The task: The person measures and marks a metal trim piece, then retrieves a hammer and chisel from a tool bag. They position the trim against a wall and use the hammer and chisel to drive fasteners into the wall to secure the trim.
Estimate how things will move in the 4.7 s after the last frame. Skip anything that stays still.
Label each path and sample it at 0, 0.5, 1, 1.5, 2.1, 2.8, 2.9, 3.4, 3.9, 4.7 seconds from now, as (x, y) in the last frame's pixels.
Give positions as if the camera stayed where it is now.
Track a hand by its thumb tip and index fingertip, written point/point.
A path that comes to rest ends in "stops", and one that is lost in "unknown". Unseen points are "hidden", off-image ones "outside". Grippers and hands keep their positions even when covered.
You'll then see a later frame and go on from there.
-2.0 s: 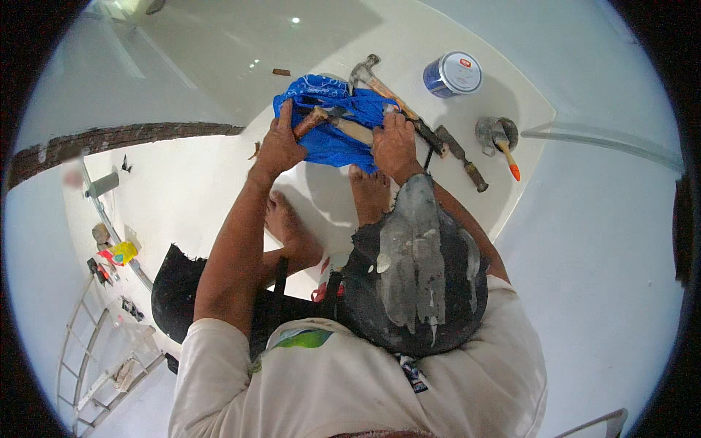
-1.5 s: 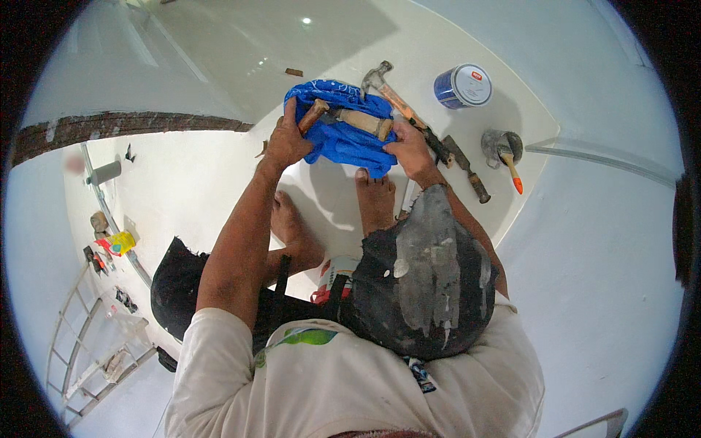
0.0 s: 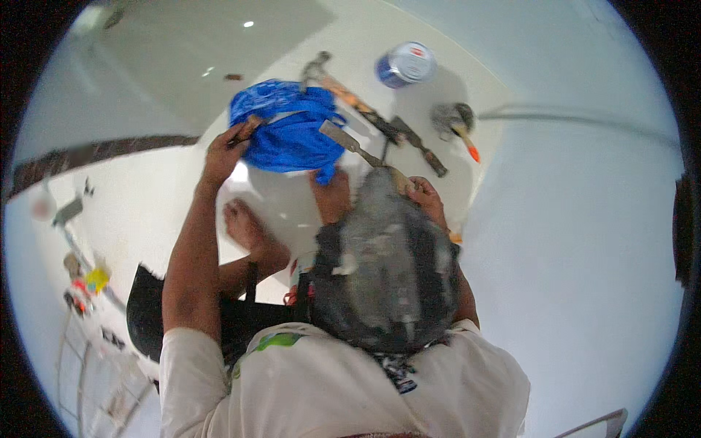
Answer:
blue plastic bag: (288, 129) (288, 129) (288, 129) (295, 118) (274, 121) (203, 214) stops
claw hammer with orange and black handle: (346, 96) (346, 96) (346, 96) (346, 96) (346, 96) (340, 85) (347, 85) (356, 54) outside (374, 31)
wide chisel with dark handle: (421, 147) (421, 147) (421, 147) (421, 147) (417, 148) (268, 154) (261, 184) (149, 331) (103, 325) (82, 309)
chisel with pale wooden handle: (370, 160) (437, 167) (443, 173) (325, 119) (299, 136) stops
narrow chisel with brown handle: (245, 130) (265, 143) (266, 144) (250, 167) stops
left hand: (247, 143)/(246, 125) (246, 147)/(246, 132) (256, 149)/(252, 129) (250, 115)/(257, 82) (232, 115)/(241, 81) (283, 139)/(285, 147) (280, 158)/(283, 173) (128, 211)/(186, 194) (75, 194)/(124, 163) (62, 156)/(97, 159)
right hand: (414, 187)/(410, 181) (457, 187)/(452, 184) (461, 195)/(456, 188) (343, 150)/(350, 138) (411, 147)/(419, 136) (337, 110)/(348, 90) (347, 105)/(359, 89) (346, 78)/(360, 80) outside (275, 87)/(298, 98)

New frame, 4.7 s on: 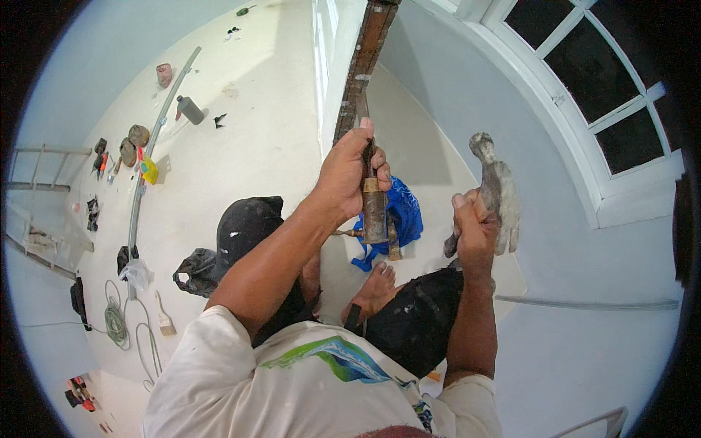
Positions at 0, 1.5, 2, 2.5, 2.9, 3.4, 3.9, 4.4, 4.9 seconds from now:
claw hammer with orange and black handle: (485, 203) (445, 254) (459, 222) (463, 220) (466, 222) (462, 219) (459, 220) (459, 225) (468, 227)
wide chisel with dark handle: (370, 175) (383, 176) (411, 171) (425, 195) (419, 175) (423, 171) (427, 169) (395, 183) (383, 175)
left hand: (367, 119)/(369, 144) (369, 112)/(380, 134) (394, 128)/(406, 132) (409, 171)/(419, 175) (407, 157)/(411, 146) (416, 158)/(422, 132) (421, 170)/(431, 128) (386, 139)/(403, 157) (373, 130)/(391, 147)
right hand: (458, 200)/(462, 209) (423, 239)/(429, 231) (447, 213)/(424, 208) (448, 211)/(439, 220) (448, 224)/(441, 218) (445, 232)/(437, 216) (433, 224)/(430, 215) (436, 240)/(430, 222) (438, 235)/(434, 226)

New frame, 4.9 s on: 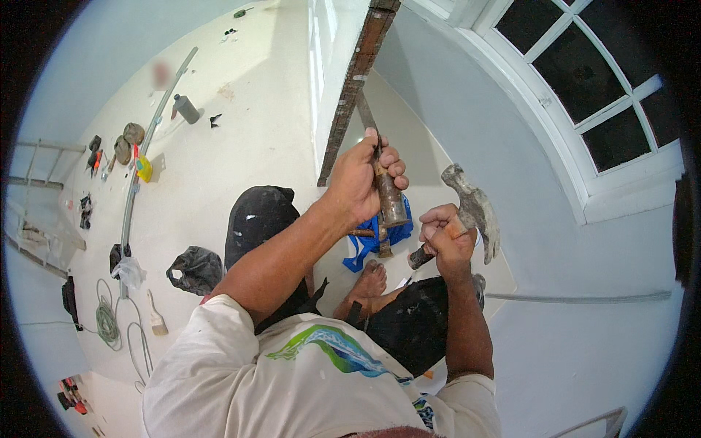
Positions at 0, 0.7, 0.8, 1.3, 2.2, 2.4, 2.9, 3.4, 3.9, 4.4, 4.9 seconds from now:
claw hammer with orange and black handle: (458, 222) (457, 228) (457, 228) (459, 223) (458, 225) (461, 243) (457, 252) (455, 251) (431, 267) (426, 250) (431, 264)
wide chisel with dark handle: (380, 164) (380, 166) (379, 166) (381, 163) (382, 161) (388, 157) (393, 147) (389, 151) (387, 154) (385, 153) (385, 162)
left hand: (369, 127)/(386, 143) (372, 131)/(385, 147) (373, 132)/(385, 147) (368, 134)/(386, 143) (361, 121)/(380, 138) (366, 111)/(387, 131) (368, 102)/(390, 118) (366, 106)/(388, 120) (362, 110)/(384, 126) (363, 107)/(383, 124) (364, 116)/(385, 133)
right hand: (430, 227)/(426, 219) (424, 238)/(422, 232) (424, 237)/(423, 232) (427, 234)/(425, 228) (428, 232)/(427, 230) (430, 235)/(432, 228) (426, 236)/(439, 238) (426, 236)/(435, 233) (409, 259)/(428, 255) (416, 242)/(432, 244) (415, 247)/(434, 255)

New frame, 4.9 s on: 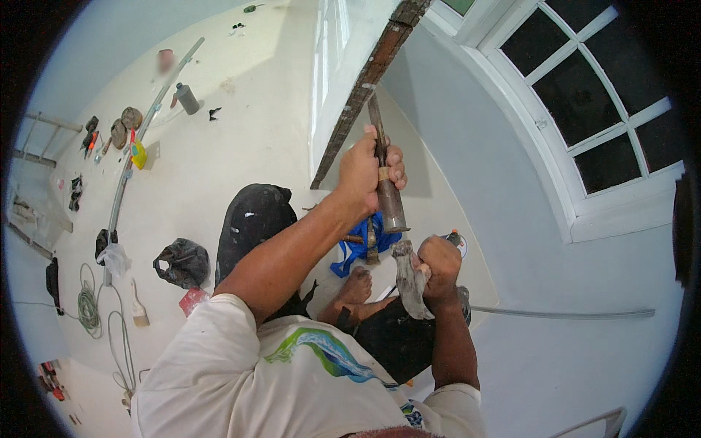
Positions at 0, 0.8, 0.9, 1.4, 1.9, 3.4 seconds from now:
claw hammer with orange and black handle: (421, 272) (420, 270) (419, 274) (415, 273) (422, 271) (407, 261)

